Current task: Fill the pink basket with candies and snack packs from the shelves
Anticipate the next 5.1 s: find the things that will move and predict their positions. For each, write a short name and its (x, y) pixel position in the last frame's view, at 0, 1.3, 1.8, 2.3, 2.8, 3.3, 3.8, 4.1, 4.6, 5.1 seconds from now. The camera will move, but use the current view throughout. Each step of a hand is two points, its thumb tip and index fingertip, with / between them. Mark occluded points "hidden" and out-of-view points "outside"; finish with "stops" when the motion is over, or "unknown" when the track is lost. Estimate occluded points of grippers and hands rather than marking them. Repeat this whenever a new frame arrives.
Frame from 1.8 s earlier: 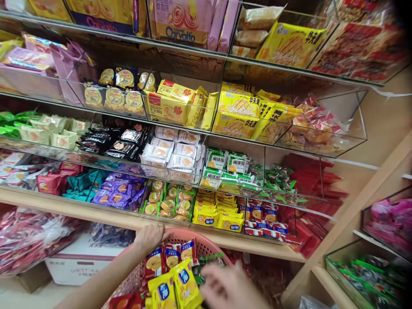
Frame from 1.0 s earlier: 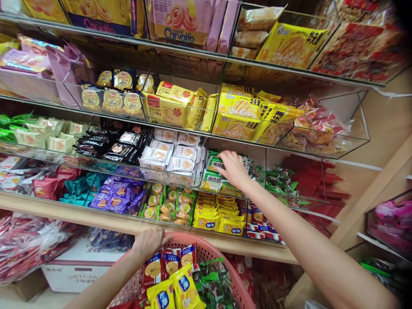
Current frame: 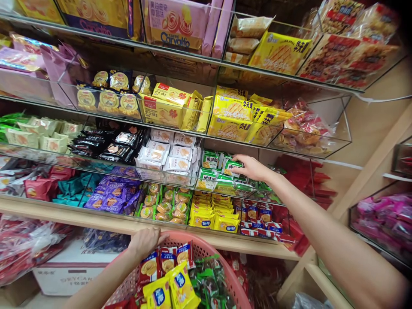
pink plastic basket: (176, 287) outside outside outside outside outside outside outside outside outside
bunch of green-white cracker packs: (233, 167) (250, 217) outside outside outside outside outside outside outside outside
right hand: (231, 169)/(231, 162) (244, 228)/(246, 199) outside outside outside outside outside outside outside outside

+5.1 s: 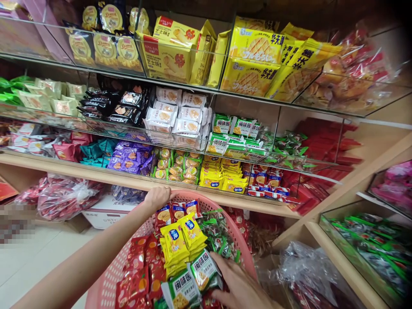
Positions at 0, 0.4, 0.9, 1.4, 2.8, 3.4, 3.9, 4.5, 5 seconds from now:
pink plastic basket: (175, 264) (175, 265) (175, 266) (175, 266) (176, 259) (182, 238) (182, 240) (181, 251) (176, 261)
bunch of green-white cracker packs: (204, 270) (205, 268) (200, 274) (200, 277) (206, 259) stops
bunch of green-white cracker packs: hidden hidden hidden hidden (221, 124) (222, 125) (220, 126) (235, 132) (196, 290)
right hand: (219, 295)/(209, 258) (225, 279)/(211, 257) (216, 280)/(201, 266) (212, 290)/(202, 268) (214, 306)/(207, 295) (229, 130)/(226, 121) (222, 128)/(222, 119) (233, 136)/(234, 129) outside/(193, 287)

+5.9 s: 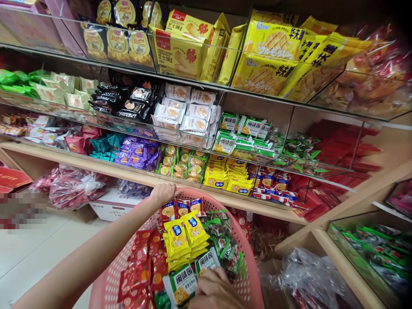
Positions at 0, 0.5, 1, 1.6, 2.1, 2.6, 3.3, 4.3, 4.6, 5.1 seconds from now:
pink plastic basket: (178, 260) (177, 261) (177, 260) (178, 256) (184, 241) (184, 237) (184, 232) (183, 240) (179, 251) (176, 263)
bunch of green-white cracker packs: hidden hidden hidden (227, 121) (227, 121) (227, 121) (228, 121) (228, 121) (232, 120) (226, 201)
right hand: outside outside/(170, 305) outside/(181, 301) (191, 284)/(183, 246) (251, 128)/(252, 118) (252, 129)/(255, 120) (229, 124)/(228, 117) (227, 129)/(225, 112) (232, 127)/(230, 112) (229, 213)/(220, 188)

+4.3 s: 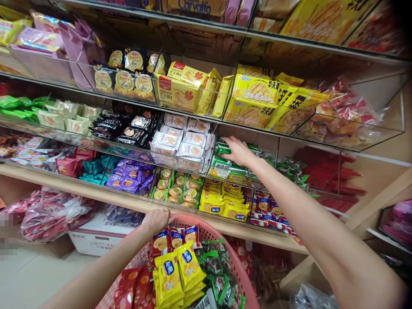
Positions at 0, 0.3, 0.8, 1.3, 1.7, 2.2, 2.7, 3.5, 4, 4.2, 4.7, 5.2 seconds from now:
pink plastic basket: (177, 281) (171, 298) outside outside outside outside outside (173, 302) (176, 280) (177, 279) (178, 278) (178, 272)
bunch of green-white cracker packs: (223, 148) (227, 147) (225, 236) outside outside outside outside stops
right hand: (222, 154)/(220, 139) (227, 154)/(224, 140) (229, 250)/(218, 221) outside outside outside/(183, 302) outside (236, 199)/(236, 197) (253, 154)/(247, 142) (255, 153)/(249, 144) (258, 153)/(254, 151) (252, 152)/(250, 147)

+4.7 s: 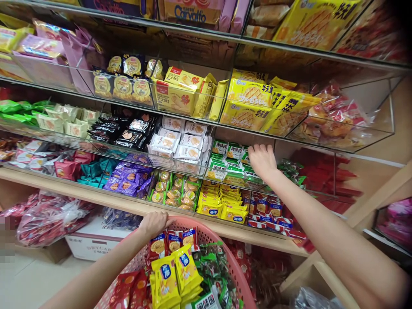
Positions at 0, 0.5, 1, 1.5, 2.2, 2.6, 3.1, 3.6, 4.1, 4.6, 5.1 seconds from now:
pink plastic basket: (175, 282) (176, 275) (177, 265) (177, 267) outside outside outside outside outside stops
bunch of green-white cracker packs: (236, 153) (239, 151) (236, 151) (234, 152) (237, 152) (238, 232) outside outside outside outside outside
right hand: (254, 154)/(251, 153) (249, 153)/(247, 149) (237, 154)/(237, 147) (233, 155)/(234, 149) (237, 158)/(234, 144) (243, 243)/(232, 215) outside outside outside outside outside

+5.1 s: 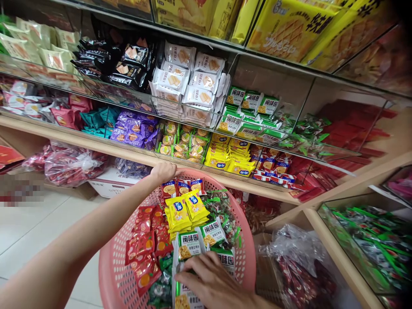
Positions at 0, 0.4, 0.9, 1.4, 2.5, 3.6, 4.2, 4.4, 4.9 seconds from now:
pink plastic basket: (177, 244) (177, 244) (176, 242) (175, 230) (184, 211) (184, 213) (175, 234) stops
bunch of green-white cracker packs: (188, 297) (192, 292) (194, 264) stops
bunch of green-white cracker packs: (236, 96) (236, 96) (236, 96) (236, 96) (233, 94) (234, 93) (255, 139) (228, 202) (214, 234)
right hand: outside/(177, 280) outside/(186, 282) (202, 287)/(193, 268) (216, 264)/(214, 252) (232, 98)/(233, 86) (231, 99)/(236, 80) (253, 152)/(253, 126) (231, 212)/(222, 191) (218, 242)/(209, 224)

